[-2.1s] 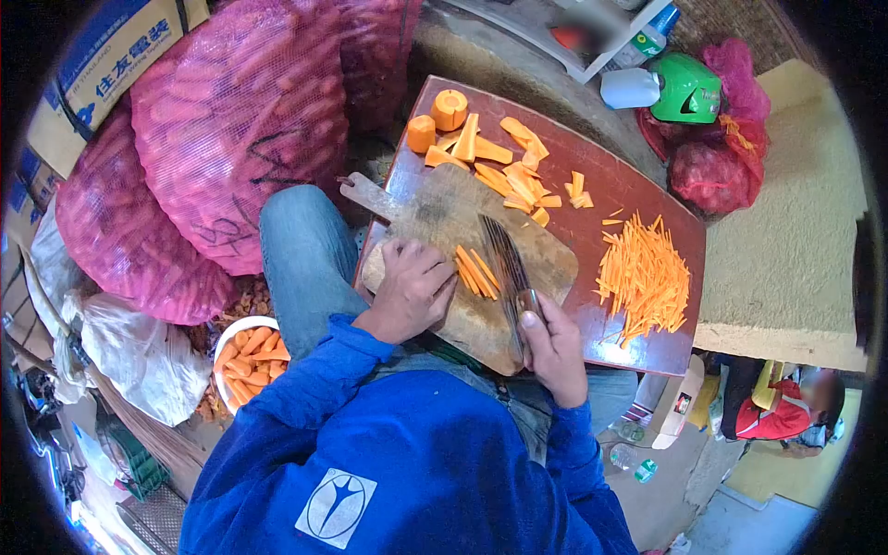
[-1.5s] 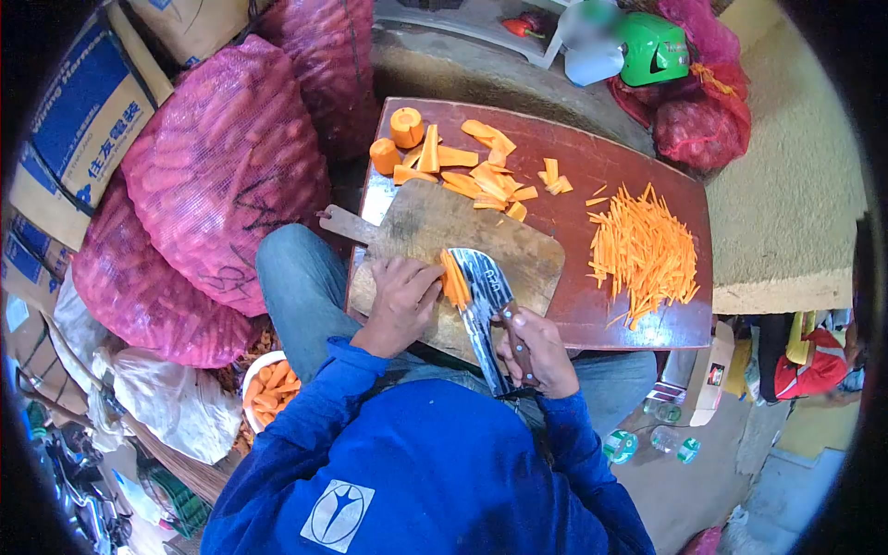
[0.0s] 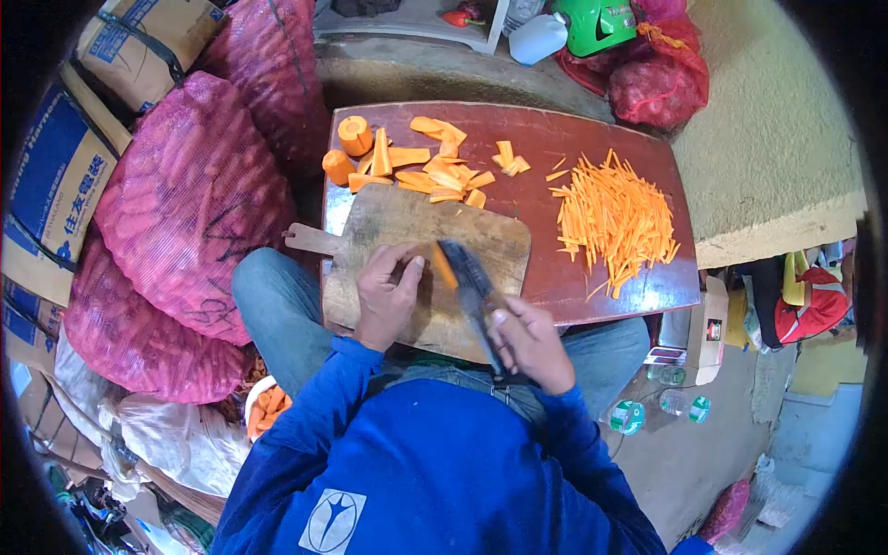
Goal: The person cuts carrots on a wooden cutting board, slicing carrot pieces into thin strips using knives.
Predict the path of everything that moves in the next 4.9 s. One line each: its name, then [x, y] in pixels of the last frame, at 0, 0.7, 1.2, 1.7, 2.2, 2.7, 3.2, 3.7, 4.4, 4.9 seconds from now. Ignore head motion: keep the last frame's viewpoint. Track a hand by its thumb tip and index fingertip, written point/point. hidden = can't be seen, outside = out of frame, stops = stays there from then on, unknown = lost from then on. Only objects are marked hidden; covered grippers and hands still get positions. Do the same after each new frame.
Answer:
cleaver with wooden handle: [475, 294] [471, 280] [460, 282] stops
small bunch of carrot strips: [445, 265] [478, 263] [466, 261] hidden hidden hidden hidden hidden hidden hidden
left hand: [417, 262]/[414, 249] [421, 259]/[415, 246] [438, 274]/[434, 253] [439, 277]/[435, 256] [438, 277]/[434, 260] [439, 276]/[435, 262] [439, 276]/[434, 261] [439, 278]/[435, 262] [379, 317]/[374, 304] [346, 375]/[342, 360]
right hand: [490, 316]/[476, 315] [474, 326]/[480, 293] [469, 280]/[475, 256] [525, 237]/[528, 223] [532, 238]/[531, 225] [554, 233]/[553, 221] [496, 206]/[498, 200] [582, 221]/[590, 224] [546, 372]/[549, 376] [505, 369]/[504, 360]

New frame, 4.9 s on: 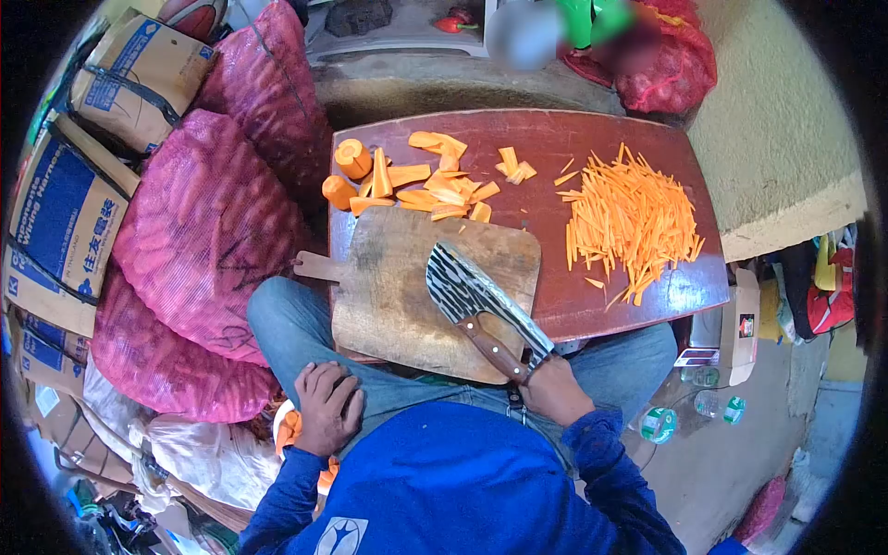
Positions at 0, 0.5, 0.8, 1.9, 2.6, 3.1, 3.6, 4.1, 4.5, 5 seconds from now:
left hand: [359, 398]/[354, 383] [358, 389]/[351, 377] [358, 389]/[351, 379] [358, 391]/[349, 381] [326, 366]/[309, 352] [234, 298]/[227, 280] [234, 302]/[234, 284] [233, 300]/[231, 285] [257, 296]/[257, 286] [285, 290]/[266, 277]
right hand: [524, 385]/[523, 376] [519, 385]/[507, 367] [487, 411]/[482, 391] [468, 332]/[460, 293] stops

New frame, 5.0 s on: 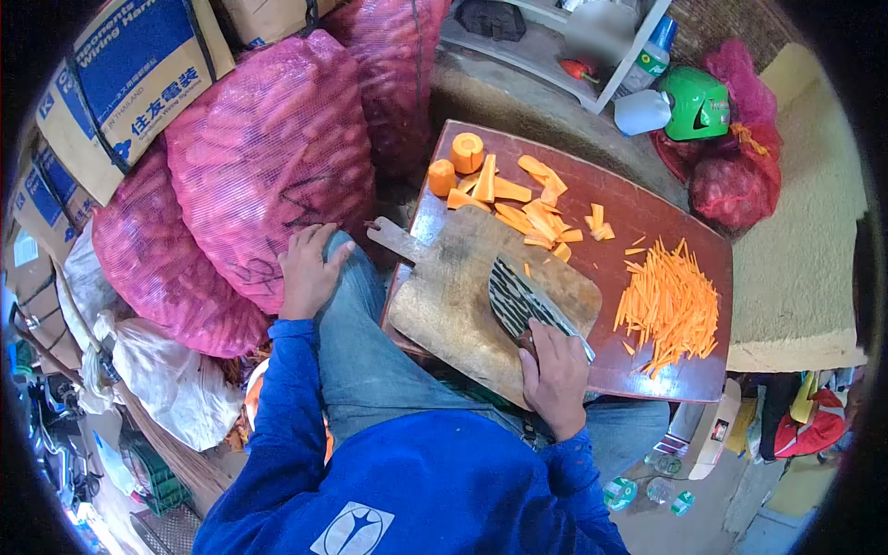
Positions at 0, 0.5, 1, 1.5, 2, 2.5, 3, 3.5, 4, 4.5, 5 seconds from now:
cleaver with wooden handle: [529, 308] [529, 308] [529, 308] [529, 308] [529, 308] [529, 308] [529, 308] [529, 308] [529, 308] [538, 328] [521, 340]
tapered carrot slab: [486, 180] [486, 180] [486, 180] [486, 180] [486, 180] [486, 180] [486, 180] [486, 180] [492, 180] [465, 265] [483, 309]
left hand: [349, 247]/[330, 226] [341, 250]/[332, 228] [343, 250]/[332, 229] [343, 249]/[331, 229] [344, 250]/[332, 229] [344, 246]/[332, 229] [458, 241]/[461, 222] [495, 201]/[487, 187] [484, 191]/[487, 177] [443, 274]/[444, 252] [480, 348]/[488, 325]
right hand: [523, 356]/[534, 320] [524, 356]/[535, 322] [523, 356]/[534, 322] [523, 357]/[533, 322] [525, 355]/[536, 322] [525, 360]/[540, 333] [520, 372]/[539, 337] [523, 372]/[541, 339] [522, 370]/[539, 340] [533, 378]/[548, 354] [533, 385]/[548, 350]

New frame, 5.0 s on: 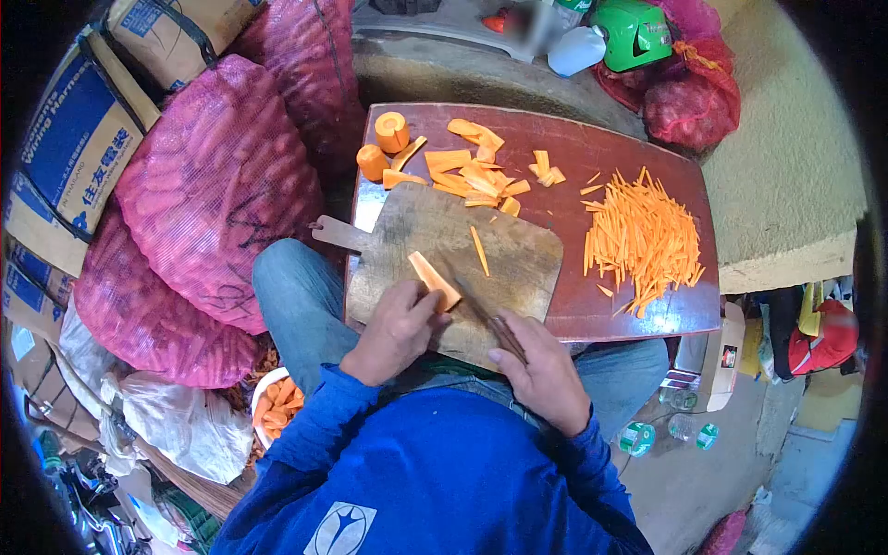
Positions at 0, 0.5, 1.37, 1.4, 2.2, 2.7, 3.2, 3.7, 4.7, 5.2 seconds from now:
cleaver with wooden handle: [479, 305] [462, 312] [493, 295] [496, 296] [494, 324] [483, 319] [479, 297] [474, 293] [466, 294] [461, 293]
tapered carrot slab: [434, 282] [445, 277] [444, 281] [444, 280] [442, 281] [447, 274] [451, 277] [451, 275] [443, 271] [438, 270]
left hand: [441, 321]/[442, 296] [450, 326]/[457, 299] [456, 311]/[450, 285] [456, 308]/[450, 281] [440, 297]/[440, 267] [449, 288]/[443, 263] [443, 286]/[444, 264] [445, 283]/[443, 267] [441, 279]/[434, 267] [436, 279]/[431, 267]
right hand: [496, 349]/[506, 310] [477, 369]/[486, 326] [507, 347]/[510, 311] [509, 347]/[513, 311] [513, 367]/[519, 333] [507, 365]/[510, 332] [513, 355]/[511, 322] [508, 350]/[507, 314] [495, 348]/[493, 321] [489, 347]/[490, 330]

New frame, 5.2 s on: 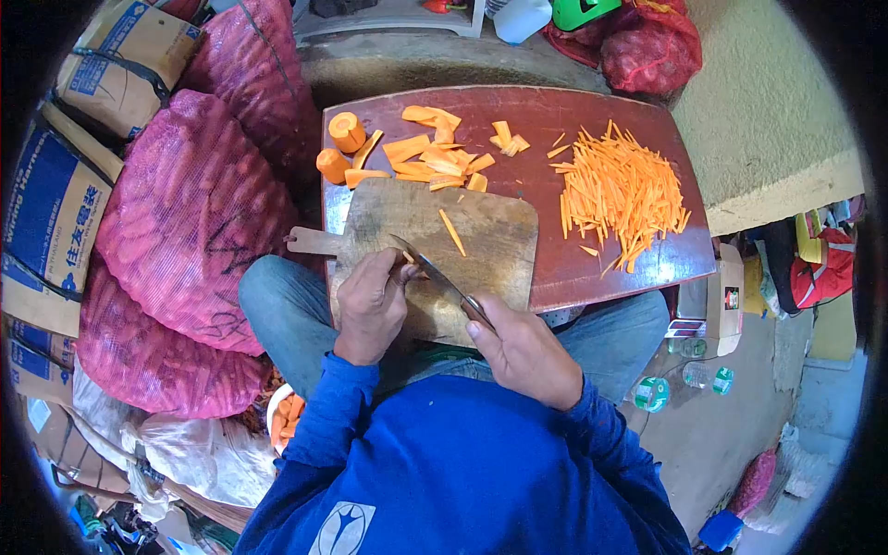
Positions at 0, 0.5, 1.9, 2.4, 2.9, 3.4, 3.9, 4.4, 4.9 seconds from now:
cleaver with wooden handle: [438, 277] [453, 289] [500, 325] [501, 317] [500, 317] [462, 283] [529, 262] [461, 288] [466, 298]
tapered carrot slab: [409, 259] [421, 253] [430, 258] [427, 239] [447, 242] [409, 272] [443, 275] [434, 271] [432, 265]
flat tapered carrot slice: hidden hidden [400, 246] [372, 219] stops
left hand: [410, 269]/[401, 258] [416, 266]/[407, 253] [416, 253]/[404, 227] [421, 267]/[410, 239] [437, 252]/[440, 227] [405, 280]/[400, 264] [437, 304]/[434, 267] [450, 307]/[449, 290] [443, 311]/[451, 282]
right hand: [472, 328]/[471, 310] [475, 321]/[483, 308] [527, 365]/[524, 342] [530, 358]/[527, 334] [526, 357]/[524, 335] [479, 306]/[470, 276] [549, 298]/[549, 270] [486, 337]/[483, 293] [483, 355]/[488, 314]

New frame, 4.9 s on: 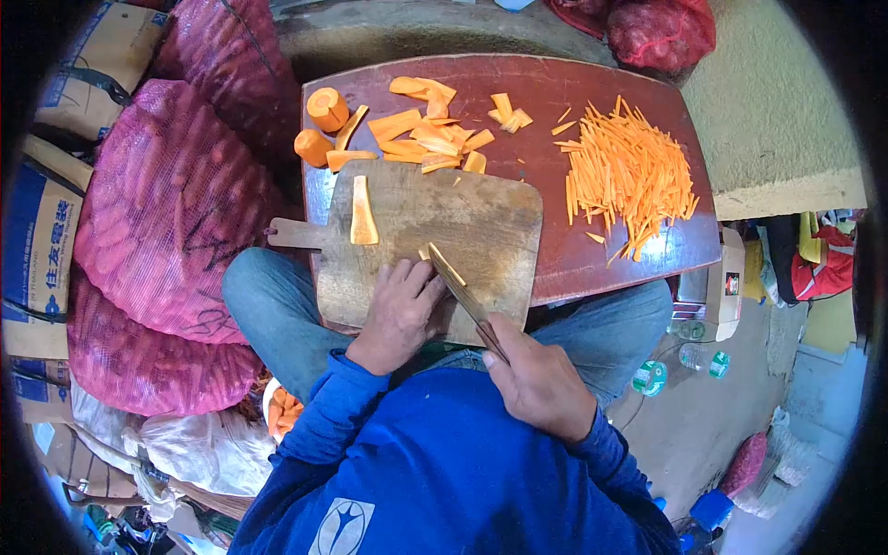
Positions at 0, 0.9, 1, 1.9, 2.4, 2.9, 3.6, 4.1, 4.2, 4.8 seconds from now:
cleaver with wooden handle: [465, 297] [440, 275] [450, 291] [441, 277] [433, 280] [437, 282] [444, 292] [447, 302] [442, 296] [424, 279]
tapered carrot slab: [426, 257] [440, 269] [441, 270] [431, 271] [430, 272] [429, 273] [444, 294] hidden hidden hidden
right hand: [484, 360]/[489, 314] [461, 331]/[461, 291] [475, 351]/[473, 313] [456, 326]/[459, 285] [452, 335]/[455, 295] [453, 330]/[455, 294] [463, 342]/[464, 308] [469, 354]/[468, 315] [460, 346]/[459, 307] [449, 328]/[445, 291]

